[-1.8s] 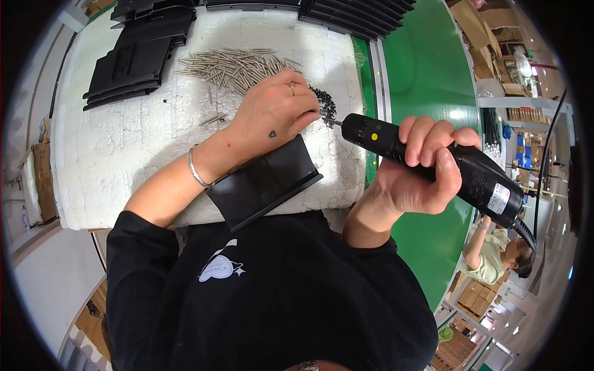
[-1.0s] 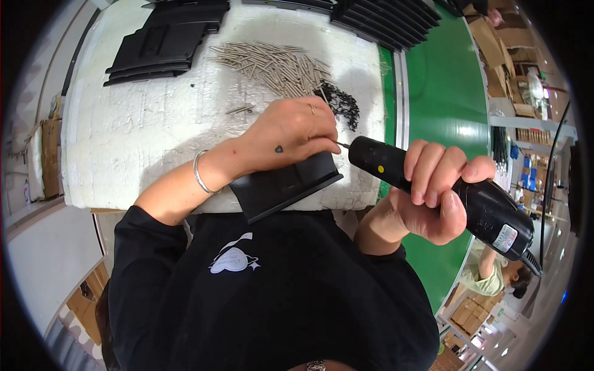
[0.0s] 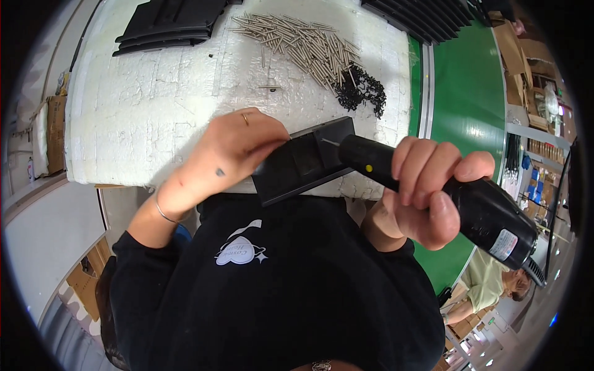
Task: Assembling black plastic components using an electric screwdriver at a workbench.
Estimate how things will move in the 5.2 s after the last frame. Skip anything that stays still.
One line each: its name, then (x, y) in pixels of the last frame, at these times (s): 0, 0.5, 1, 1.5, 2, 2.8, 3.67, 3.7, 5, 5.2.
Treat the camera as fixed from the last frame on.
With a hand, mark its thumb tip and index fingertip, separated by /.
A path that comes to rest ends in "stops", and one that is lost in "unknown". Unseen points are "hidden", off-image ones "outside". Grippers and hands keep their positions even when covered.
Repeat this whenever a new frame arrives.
black electric screwdriver: (438, 190) (409, 185) (400, 182) (397, 183) (394, 183) (366, 185) (484, 152) (480, 149) (477, 171) (479, 183)
black plastic panel: (304, 161) (305, 163) (304, 163) (304, 163) (303, 163) (305, 163) (318, 157) (318, 156) (291, 162) (291, 162)
small metal spring: (272, 110) (287, 141) (285, 141) (286, 142) (285, 143) (288, 147) hidden hidden (294, 153) (294, 153)
left hand: (273, 141)/(282, 133) (273, 155)/(283, 146) (278, 156)/(283, 147) (280, 159)/(285, 148) (282, 160)/(285, 148) (296, 167)/(290, 164) (300, 180)/(310, 143) (300, 182)/(313, 140) (361, 112)/(360, 101) (363, 124)/(359, 107)
right hand: (440, 208)/(470, 169) (378, 195)/(424, 159) (379, 195)/(416, 155) (379, 201)/(413, 156) (379, 203)/(410, 153) (307, 194)/(345, 157) (488, 142)/(507, 122) (482, 134)/(499, 117) (488, 168)/(508, 146) (494, 189)/(517, 163)

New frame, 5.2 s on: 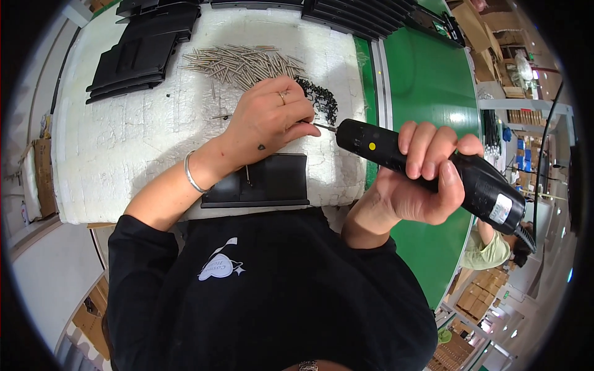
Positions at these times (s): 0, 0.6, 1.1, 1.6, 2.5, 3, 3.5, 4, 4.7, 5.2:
black electric screwdriver: (432, 167) (414, 170) (406, 178) (356, 185) (314, 190) (307, 179) (421, 129) (415, 143) (412, 208) (399, 225)
black plastic panel: (255, 182) (255, 182) (255, 182) (259, 184) (260, 186) (259, 184) (258, 181) (245, 180) stops
small metal spring: hidden hidden (237, 126) (254, 160) (249, 160) (249, 162) (153, 164) (78, 169) stops
left hand: (314, 134)/(305, 118) (284, 142)/(291, 105) (230, 134)/(231, 125) (246, 170)/(248, 162) (251, 170)/(247, 166) (253, 175)/(248, 170) (255, 205)/(257, 164) (233, 171)/(235, 154) (283, 165)/(291, 160) (278, 176)/(284, 171)
right hand: (450, 169)/(473, 136) (431, 174)/(453, 138) (431, 194)/(449, 153) (342, 198)/(375, 153) (277, 204)/(303, 168) (259, 188)/(282, 154) (416, 110)/(434, 88) (408, 129)/(422, 104) (429, 234)/(457, 194) (398, 260)/(447, 224)

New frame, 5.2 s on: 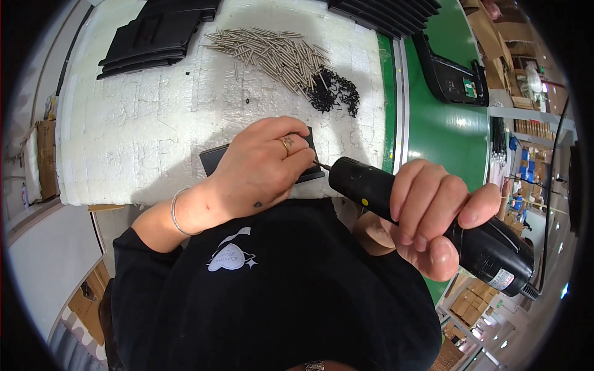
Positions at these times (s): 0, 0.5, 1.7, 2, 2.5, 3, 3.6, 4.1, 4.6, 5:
black electric screwdriver: (434, 213) (445, 178) (457, 183) (455, 181) (440, 180) (428, 176) (400, 150) (377, 140) (346, 138) (362, 123)
black plastic panel: (263, 162) (225, 169) (102, 141) stops
black plastic panel: hidden hidden (277, 140) (277, 155) (277, 155) (277, 155) (279, 157) (276, 158) stops
small metal spring: hidden hidden hidden hidden hidden (274, 129) (269, 132) (265, 131) (262, 131) (270, 139)
left hand: (302, 162)/(310, 157) (241, 190)/(239, 130) (247, 158)/(264, 95) (252, 112)/(265, 86) (269, 123)/(271, 114) (280, 142)/(281, 136) (268, 140)/(266, 138) (268, 140)/(264, 141) (272, 144)/(266, 144) (272, 148)/(269, 144)
right hand: (432, 248)/(477, 215) (466, 199)/(495, 162) (468, 185)/(491, 151) (467, 195)/(486, 163) (453, 198)/(476, 160) (436, 191)/(473, 146) (393, 156)/(421, 112) (350, 144)/(383, 101) (295, 140)/(325, 101) (336, 124)/(346, 82)

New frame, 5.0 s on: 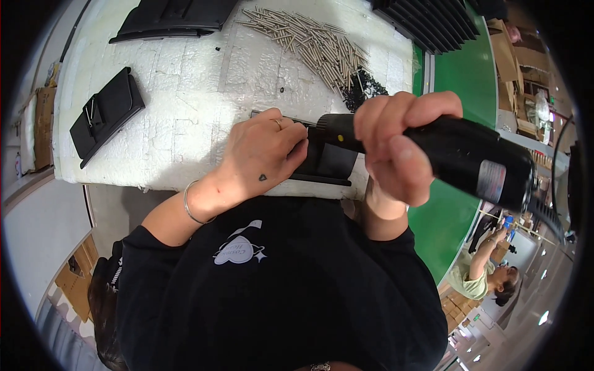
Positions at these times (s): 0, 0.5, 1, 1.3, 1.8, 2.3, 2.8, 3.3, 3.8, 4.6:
black electric screwdriver: (427, 150) (460, 165) (458, 142) (468, 174) (473, 205) (473, 223) (470, 224) (471, 217) (467, 216) (441, 193)
black plastic panel: (304, 153) (319, 157) (313, 163) (312, 165) (312, 165) (312, 165) (312, 165) (312, 165) (312, 165) (307, 168)
small metal spring: (315, 139) (327, 152) stops
left hand: (301, 143)/(298, 139) (314, 171)/(326, 134) (309, 188)/(330, 143) (343, 140)/(354, 123) (355, 150)/(364, 136) (351, 154)/(358, 148) (339, 117)/(354, 98) (301, 65)/(301, 62) (304, 86)/(303, 85) (302, 146)/(308, 139)
right hand: (401, 145)/(420, 107) (473, 162)/(490, 137) (460, 127)/(472, 118) (483, 178)/(501, 159) (487, 231)/(518, 203) (489, 255)/(514, 231) (474, 248)/(500, 223) (475, 235)/(499, 210) (472, 233)/(495, 209) (422, 195)/(456, 167)

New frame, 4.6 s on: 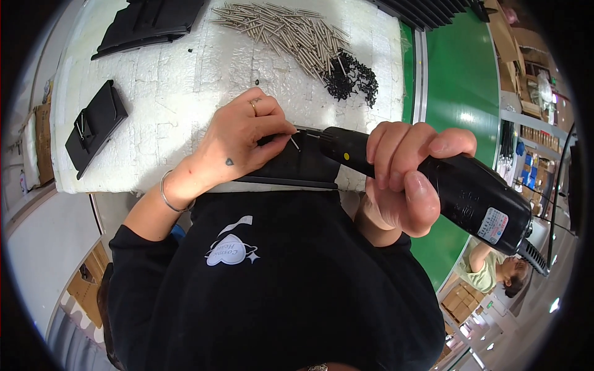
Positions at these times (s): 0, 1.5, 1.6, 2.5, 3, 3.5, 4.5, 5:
black electric screwdriver: (429, 178) (409, 190) (416, 185) (471, 130) (489, 177) (486, 188) (470, 188) (468, 188)
black plastic panel: (286, 160) (285, 157) (285, 157) (286, 129) stops
left hand: (283, 137)/(288, 130) (291, 149)/(292, 144) (289, 151)/(292, 144) (282, 109)/(284, 98) (358, 95)/(359, 87) (362, 104)/(364, 97) (285, 47)/(290, 43) (281, 58)/(281, 54)
right hand: (405, 181)/(446, 146) (342, 168)/(386, 145) (347, 165)/(390, 142) (466, 106)/(485, 97) (496, 172)/(521, 145) (500, 195)/(528, 168) (474, 188)/(496, 157) (471, 186)/(495, 157)

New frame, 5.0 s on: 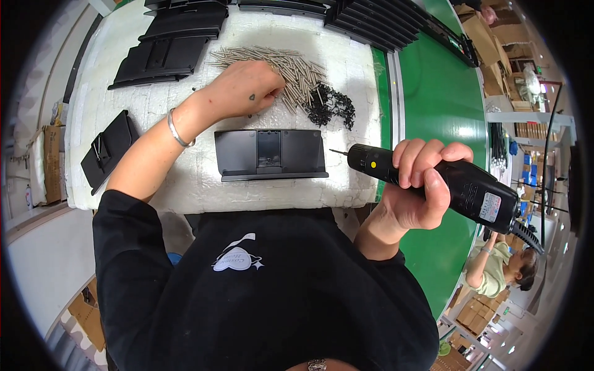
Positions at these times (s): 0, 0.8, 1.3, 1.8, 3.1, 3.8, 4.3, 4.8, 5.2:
black electric screwdriver: (432, 178) (427, 177) (395, 157) (354, 129) (348, 101) (406, 116) (446, 164) (445, 168) (440, 182)
black plastic panel: (270, 154) (270, 154) (270, 154) (273, 155) (270, 155) (282, 180) stops
small metal spring: hidden hidden (260, 137) (259, 136) hidden hidden (271, 172) (271, 172) hidden
left hand: (270, 94)/(270, 91) (271, 91)/(267, 90) (250, 145)/(254, 137) (252, 147)/(254, 141) (262, 152)/(262, 148) (286, 206)/(301, 162) (329, 128)/(331, 120) (333, 132)/(332, 124) (327, 140)/(327, 136)
right hand: (433, 176)/(454, 146) (430, 179)/(447, 145) (388, 162)/(415, 117) (328, 130)/(351, 82) (269, 110)/(286, 82) (389, 102)/(400, 85) (449, 154)/(468, 124) (459, 170)/(480, 136) (452, 198)/(477, 162)

